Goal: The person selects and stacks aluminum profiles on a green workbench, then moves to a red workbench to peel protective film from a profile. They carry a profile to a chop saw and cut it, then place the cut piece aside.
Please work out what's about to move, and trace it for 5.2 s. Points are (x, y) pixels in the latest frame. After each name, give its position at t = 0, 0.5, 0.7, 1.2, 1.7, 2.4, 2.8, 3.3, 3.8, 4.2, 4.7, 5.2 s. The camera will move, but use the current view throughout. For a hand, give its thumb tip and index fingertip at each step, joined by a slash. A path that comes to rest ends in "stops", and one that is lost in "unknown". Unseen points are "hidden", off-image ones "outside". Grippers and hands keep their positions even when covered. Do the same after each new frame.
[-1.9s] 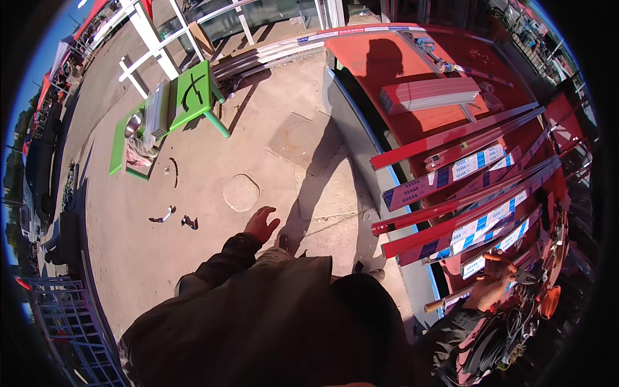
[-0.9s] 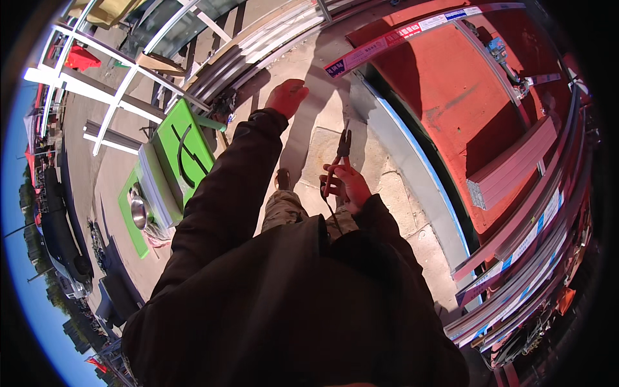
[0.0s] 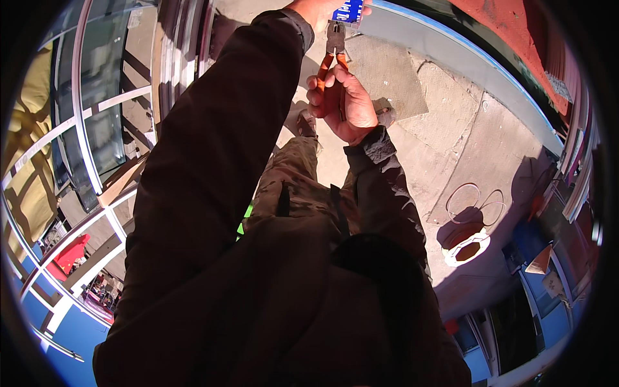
orange-handled pliers: (334, 53) (332, 58) (330, 58) (330, 54) (335, 63) (545, 137) (539, 181) (553, 182) stops
left hand: outside outside outside outside outside outside outside outside outside (565, 153)/(568, 148) (555, 145)/(557, 140) (554, 145)/(556, 140)
right hand: (336, 66)/(327, 75) (335, 69)/(313, 82) (331, 65)/(320, 86) (329, 64)/(320, 83) (323, 81)/(309, 91) (520, 139)/(520, 133) (516, 187)/(528, 179) (539, 180)/(541, 176) (538, 183)/(540, 180) stops

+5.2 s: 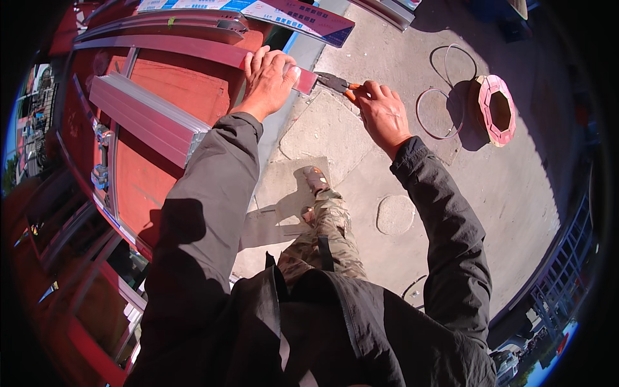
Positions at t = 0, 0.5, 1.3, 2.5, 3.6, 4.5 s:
orange-handled pliers: (341, 86) (361, 66) (230, 38) (212, 33) (220, 37) (220, 37)
stack of ribbed aluminum slats: (147, 116) (147, 116) (147, 116) (147, 116) (143, 113) (154, 129)
left hand: (297, 73)/(292, 64) (308, 86)/(301, 68) (275, 256)/(272, 250) (272, 251)/(269, 245) (177, 127)/(183, 125) (212, 142)/(200, 147)
right hand: (360, 103)/(359, 98) (377, 94)/(375, 82) (256, 49)/(260, 39) (235, 57)/(232, 38) (163, 109)/(177, 109) (221, 175)/(205, 148)

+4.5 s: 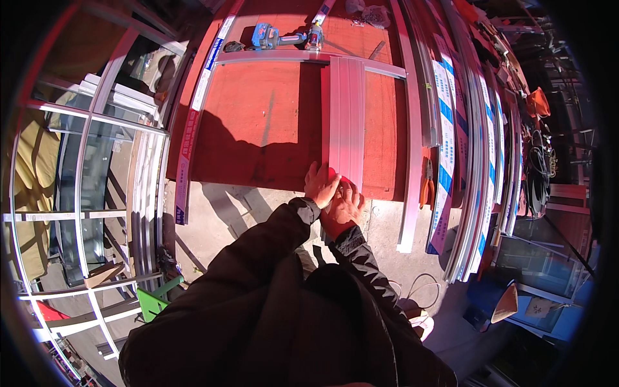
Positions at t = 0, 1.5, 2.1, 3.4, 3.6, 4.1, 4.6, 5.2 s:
stack of ribbed aluminum slats: (345, 124) (344, 145) stops
ribbed aluminum slat: hidden (267, 129) (206, 136) (212, 137) (212, 136) (210, 137) (210, 137) (205, 136)
left hand: (339, 178)/(328, 164) (243, 171)/(257, 154) (192, 166)/(205, 149) (206, 175)/(189, 158) stops
right hand: (325, 205)/(341, 182) (289, 204)/(283, 194) (242, 198)/(239, 190) (223, 174)/(235, 160) (222, 174)/(234, 159) (224, 182)/(230, 158) (223, 185)/(227, 163) (332, 174)/(365, 165)

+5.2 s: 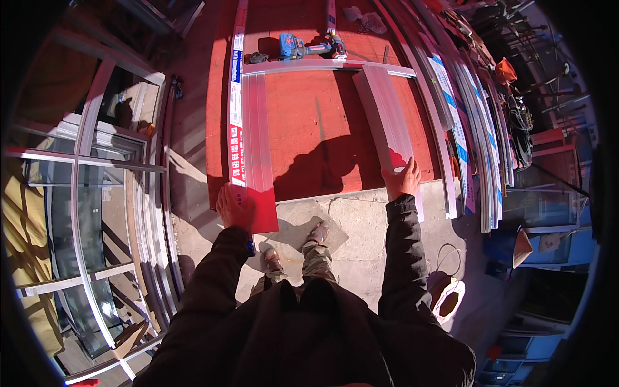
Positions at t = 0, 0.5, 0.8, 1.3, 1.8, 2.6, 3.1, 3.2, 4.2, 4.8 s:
ribbed aluminum slat: (393, 134) (379, 119) (313, 163) (293, 153) (290, 151) (288, 148) stops
ribbed aluminum slat: hidden hidden hidden hidden hidden hidden (397, 137) (397, 130) (324, 148) (314, 145)
left hand: (249, 198)/(228, 183) (252, 200)/(230, 184) (255, 200)/(233, 184) (282, 232)/(277, 203) (281, 231)/(280, 203) (280, 229)/(283, 206) (255, 193)/(237, 173) stops
right hand: (386, 171)/(411, 157) (378, 175)/(395, 167) (326, 194)/(323, 192) (307, 179)/(313, 166) (306, 178)/(311, 165) (301, 178)/(304, 161) (395, 178)/(421, 171) (392, 176)/(416, 169) (333, 181)/(341, 169) (326, 173)/(335, 162)

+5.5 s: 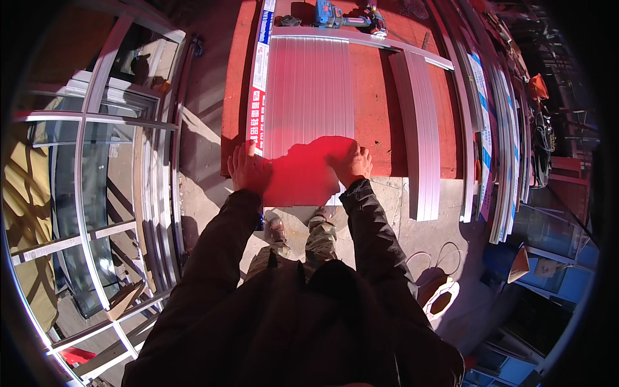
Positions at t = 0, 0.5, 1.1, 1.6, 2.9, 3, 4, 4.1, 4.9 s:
ribbed aluminum slat: hidden (422, 123) (381, 140) (372, 125) (366, 117) stops
ribbed aluminum slat: hidden hidden hidden hidden (417, 116) (419, 116) (444, 125) (433, 126) (390, 127)
left hand: (267, 163)/(253, 140) (264, 164)/(250, 142) (266, 165)/(252, 141) (266, 164)/(252, 141) (262, 165)/(248, 141) (262, 166)/(248, 142) (255, 169)/(242, 146) stops
right hand: (328, 160)/(356, 142) (414, 163)/(439, 162) (381, 180)/(382, 175) (376, 160)/(384, 152) (406, 169)/(436, 149) (405, 174)/(436, 153) (442, 166)/(438, 171) (434, 163)/(430, 166) (396, 158)/(398, 153)

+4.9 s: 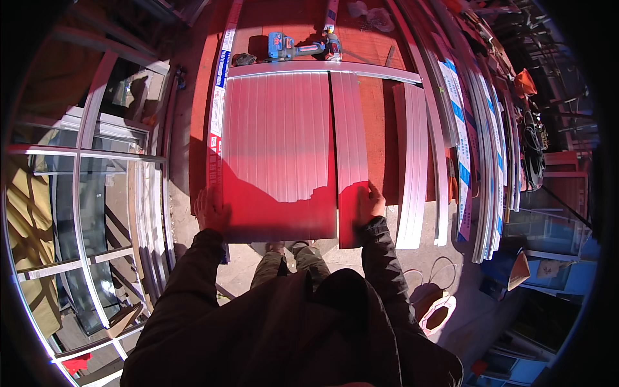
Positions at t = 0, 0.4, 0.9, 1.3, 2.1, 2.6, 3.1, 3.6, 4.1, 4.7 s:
stack of ribbed aluminum slats: (412, 163) (412, 163) (412, 163) (412, 163) (412, 163) (412, 163) (412, 163) (412, 163) (421, 152) (471, 145)
ribbed aluminum slat: hidden hidden hidden (418, 156) (383, 161) (378, 154) stops
left hand: (226, 205)/(212, 186) (226, 205)/(211, 185) (226, 205)/(211, 186) (226, 205)/(210, 185) (225, 205)/(210, 185) (226, 205)/(211, 185) (225, 205)/(210, 186) (223, 205)/(207, 186) (223, 203)/(209, 184) (204, 204)/(189, 189)
right hand: (359, 187)/(364, 181) (357, 180)/(364, 172) (336, 191)/(364, 172) (400, 195)/(426, 184) (389, 192)/(395, 183) (383, 179)/(390, 169) (364, 183)/(389, 170) (393, 205)/(427, 189) (397, 204)/(421, 188) (449, 186)/(470, 173)

